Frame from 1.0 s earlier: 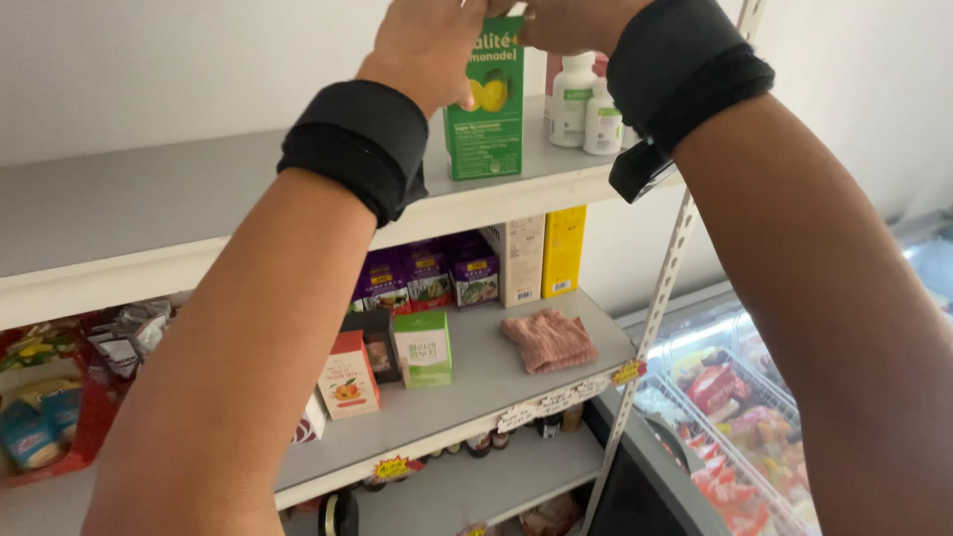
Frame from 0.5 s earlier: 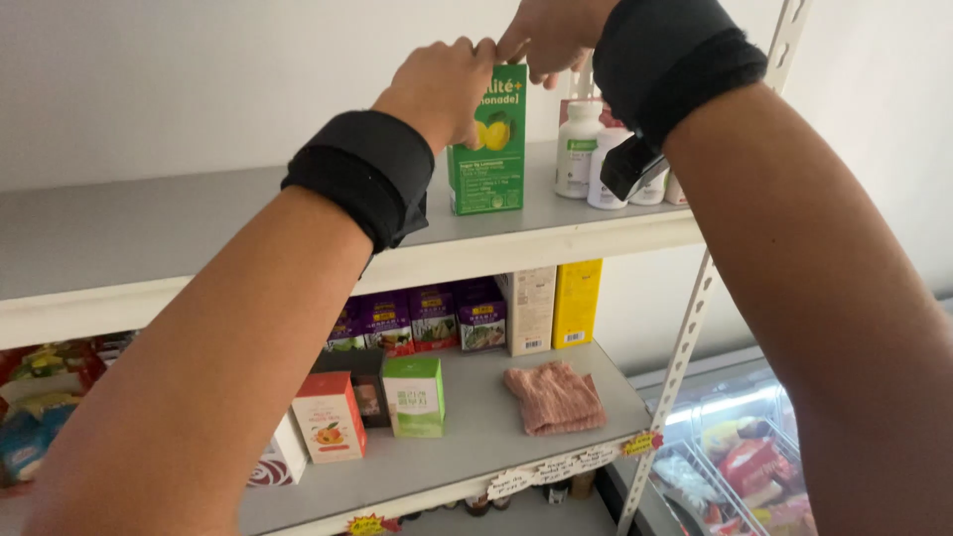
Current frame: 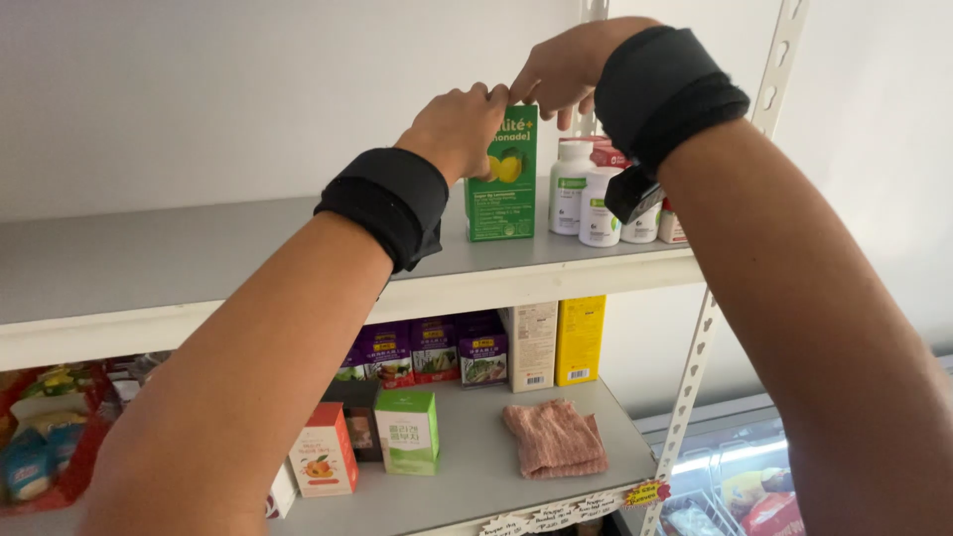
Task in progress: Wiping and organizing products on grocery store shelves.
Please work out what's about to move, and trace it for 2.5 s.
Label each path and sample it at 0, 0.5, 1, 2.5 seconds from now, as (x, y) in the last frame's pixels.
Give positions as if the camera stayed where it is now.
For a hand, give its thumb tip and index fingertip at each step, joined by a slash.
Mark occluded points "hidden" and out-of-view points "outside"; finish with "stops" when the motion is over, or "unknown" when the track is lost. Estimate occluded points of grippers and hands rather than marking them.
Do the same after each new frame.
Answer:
left hand: (483, 178)/(490, 104) (499, 176)/(507, 108) (501, 179)/(510, 110) (426, 429)/(421, 385)
right hand: (557, 92)/(515, 101) (569, 110)/(525, 105) (567, 113)/(533, 108) (433, 426)/(430, 376)

